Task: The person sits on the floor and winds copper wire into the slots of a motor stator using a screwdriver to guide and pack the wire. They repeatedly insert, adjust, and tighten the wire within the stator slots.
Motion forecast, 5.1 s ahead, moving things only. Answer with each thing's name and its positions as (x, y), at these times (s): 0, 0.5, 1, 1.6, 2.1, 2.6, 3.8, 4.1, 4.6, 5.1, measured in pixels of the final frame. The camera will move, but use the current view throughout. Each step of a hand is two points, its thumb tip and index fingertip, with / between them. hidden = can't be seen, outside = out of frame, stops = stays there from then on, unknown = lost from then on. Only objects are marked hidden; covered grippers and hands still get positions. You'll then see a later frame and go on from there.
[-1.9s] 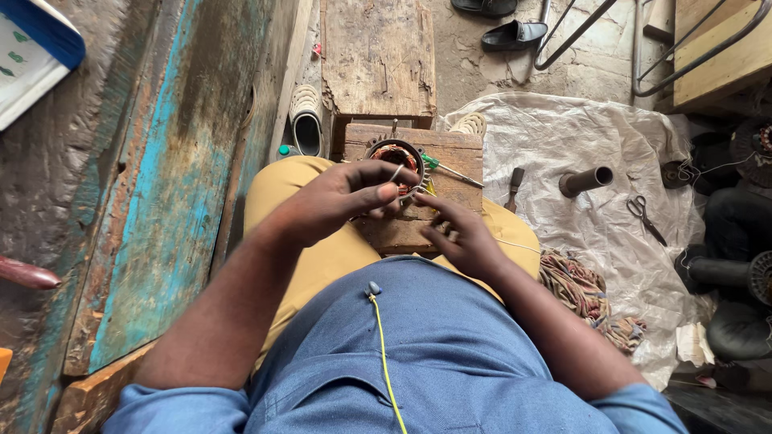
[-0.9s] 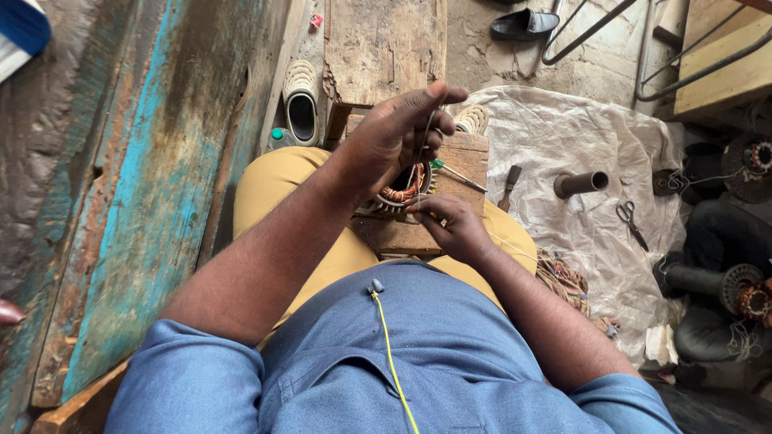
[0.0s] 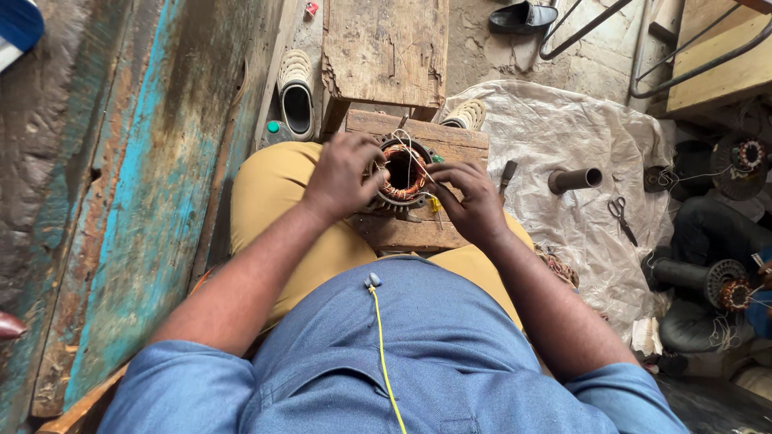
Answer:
white binding string: (411, 154) (410, 163) (405, 154) (411, 159) (419, 161) (450, 208) (432, 204) (419, 201) (418, 209) (497, 232)
left hand: (385, 176)/(376, 161) (395, 192)/(393, 186) (395, 192)/(394, 184) (403, 220)/(412, 193) (401, 222)/(409, 192) (398, 220)/(408, 192) (399, 218)/(406, 190) stops
right hand: (431, 190)/(433, 183) (440, 203)/(441, 200) (418, 159)/(426, 158) (417, 149)/(424, 147) (448, 169)/(452, 139) (510, 238)/(505, 231) (439, 219)/(429, 212) (429, 210)/(417, 210) (431, 223)/(427, 222) (429, 189)/(420, 190)

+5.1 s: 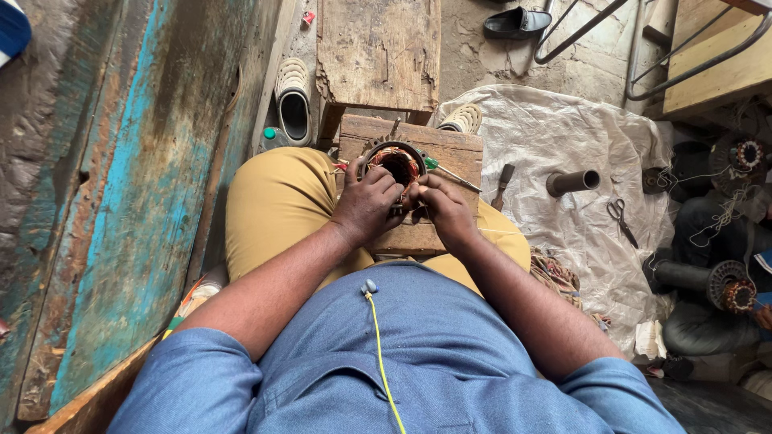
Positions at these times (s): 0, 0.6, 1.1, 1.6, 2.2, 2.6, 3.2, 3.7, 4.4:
white binding string: (492, 231) (496, 233) (496, 227) (497, 232) (501, 232) (498, 235) (491, 236) (392, 244) (412, 242)
left hand: (400, 216)/(400, 189) (402, 217)/(400, 192) (404, 220)/(381, 142) (401, 214)/(396, 129) (401, 208)/(397, 147) (392, 210)/(388, 168) (392, 213)/(392, 203) (370, 257)/(365, 244) (386, 245)/(379, 235)
right hand: (425, 190)/(415, 190) (431, 197)/(420, 197) (431, 199)/(417, 201) (425, 203)/(411, 200) (428, 213)/(419, 216) (411, 228)/(403, 229) (411, 229)/(405, 225) (436, 254)/(430, 247) (485, 253)/(486, 240)

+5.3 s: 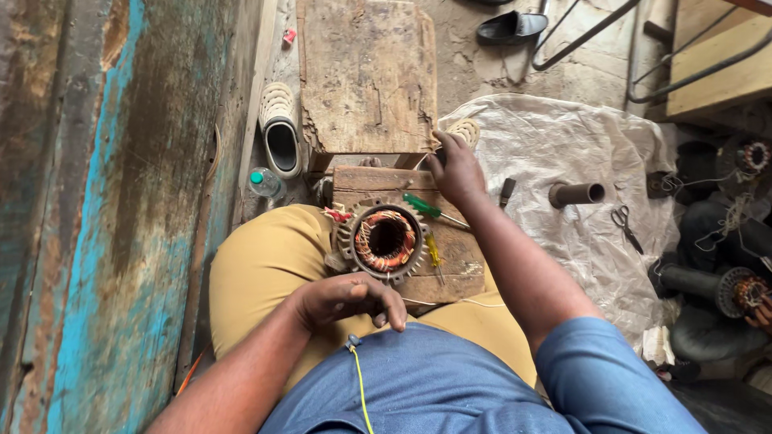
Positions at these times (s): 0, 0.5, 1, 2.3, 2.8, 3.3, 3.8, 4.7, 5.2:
thin wire needle: (425, 157) (409, 165) (456, 164) (488, 330) (492, 353) (528, 354) (545, 379) (538, 354) (568, 332)
left hand: (356, 289)/(394, 326) (257, 235)/(306, 282) (273, 217)/(321, 263) (481, 348)/(475, 339) (486, 358)/(469, 343) (452, 309)/(439, 306) (428, 291)/(415, 290) (441, 233)/(425, 237) (421, 214)/(411, 217)
right hand: (431, 159)/(437, 135) (411, 139)/(417, 136) (477, 157)/(473, 157) (489, 334)/(489, 329) (501, 363)/(513, 364) (529, 360)/(546, 370) (550, 386)/(568, 397) (543, 355)/(561, 364) (591, 325)/(606, 335)

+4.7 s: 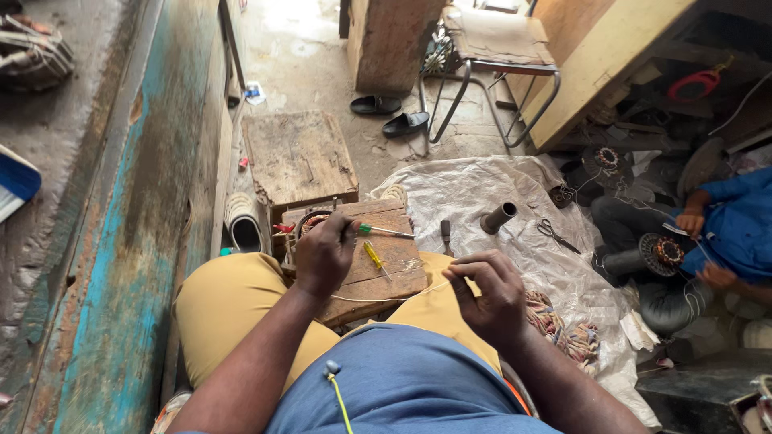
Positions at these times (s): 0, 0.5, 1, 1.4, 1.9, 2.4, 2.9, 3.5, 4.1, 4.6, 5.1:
thin wire needle: (442, 272) (456, 247) (469, 222) hidden hidden hidden (405, 257) (402, 258) (399, 267) stops
left hand: (358, 222)/(349, 231) (338, 213)/(334, 220) (345, 217)/(349, 230) (374, 248)/(385, 250) (372, 250)/(379, 249) (385, 259)/(386, 252) (392, 265)/(393, 257) (386, 267)/(388, 258) (385, 267)/(389, 259) (387, 272)/(389, 263) (385, 277)/(387, 265)
right hand: (446, 272)/(457, 271) (469, 236)/(480, 238) (475, 221)/(487, 223) (455, 233)/(462, 231) (455, 233)/(464, 231) (449, 250)/(457, 219) (417, 263)/(414, 251) (415, 264)/(415, 256) (412, 266)/(412, 258) (413, 269)/(413, 259) (418, 274)/(417, 266)

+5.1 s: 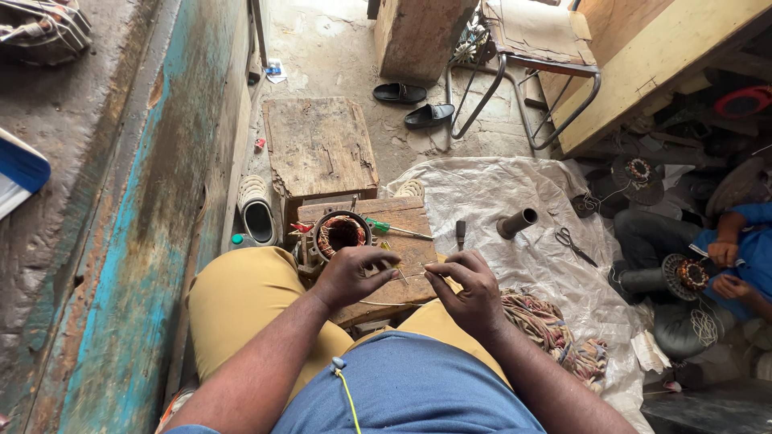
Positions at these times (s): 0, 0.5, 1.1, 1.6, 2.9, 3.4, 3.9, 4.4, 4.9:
motor stator with copper windings: (339, 237) (339, 237) (342, 241) (340, 244) (354, 250) (352, 247) (352, 250) (351, 252) (352, 256)
thin wire needle: (416, 270) (448, 271) (421, 254) (414, 252) (402, 266) (389, 263) (385, 266) (382, 269) (378, 269)
left hand: (395, 275)/(398, 262) (319, 190)/(315, 188) (357, 210)/(345, 203) (341, 230)/(341, 207) (363, 258)/(360, 221) (362, 260)/(361, 222) stops
right hand: (430, 276)/(430, 268) (454, 274)/(456, 266) (431, 258)/(432, 253) (423, 257)/(424, 250) (412, 269)/(412, 261) (402, 268)/(397, 258) (400, 271)/(393, 260) (396, 275)/(389, 263) (395, 278)/(382, 267)

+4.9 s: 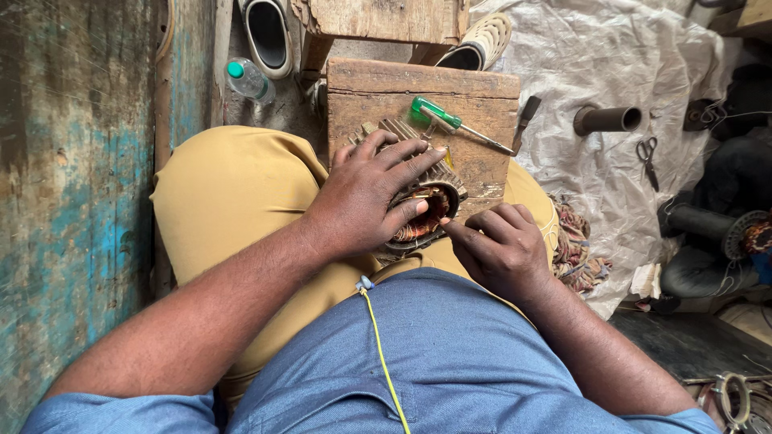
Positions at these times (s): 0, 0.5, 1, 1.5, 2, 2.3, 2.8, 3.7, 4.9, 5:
motor stator with copper windings: (413, 203) (411, 213) (406, 213) (408, 211) (397, 172) (407, 156) (400, 182) (400, 182) (398, 178) (404, 186)
thin wire needle: (438, 222) hidden hidden hidden (417, 202) (444, 190) (459, 192) (447, 192) (421, 208) (426, 212)
left hand: (421, 213)/(441, 150) (422, 217)/(438, 154) (423, 210)/(435, 150) (423, 210)/(433, 147) (398, 147)/(409, 105) (411, 128)/(424, 81) (433, 191)/(436, 175) (429, 184)/(432, 165) (397, 143)/(400, 111) (400, 154)/(402, 121)
right hand: (455, 241)/(446, 224) (437, 241)/(424, 221) (426, 238)/(420, 227) (433, 252)/(422, 233) (432, 216)/(424, 202) (458, 207)/(458, 191) (475, 220)/(477, 207) (460, 222)/(463, 209) (436, 224)/(434, 214) (440, 227)/(439, 216)

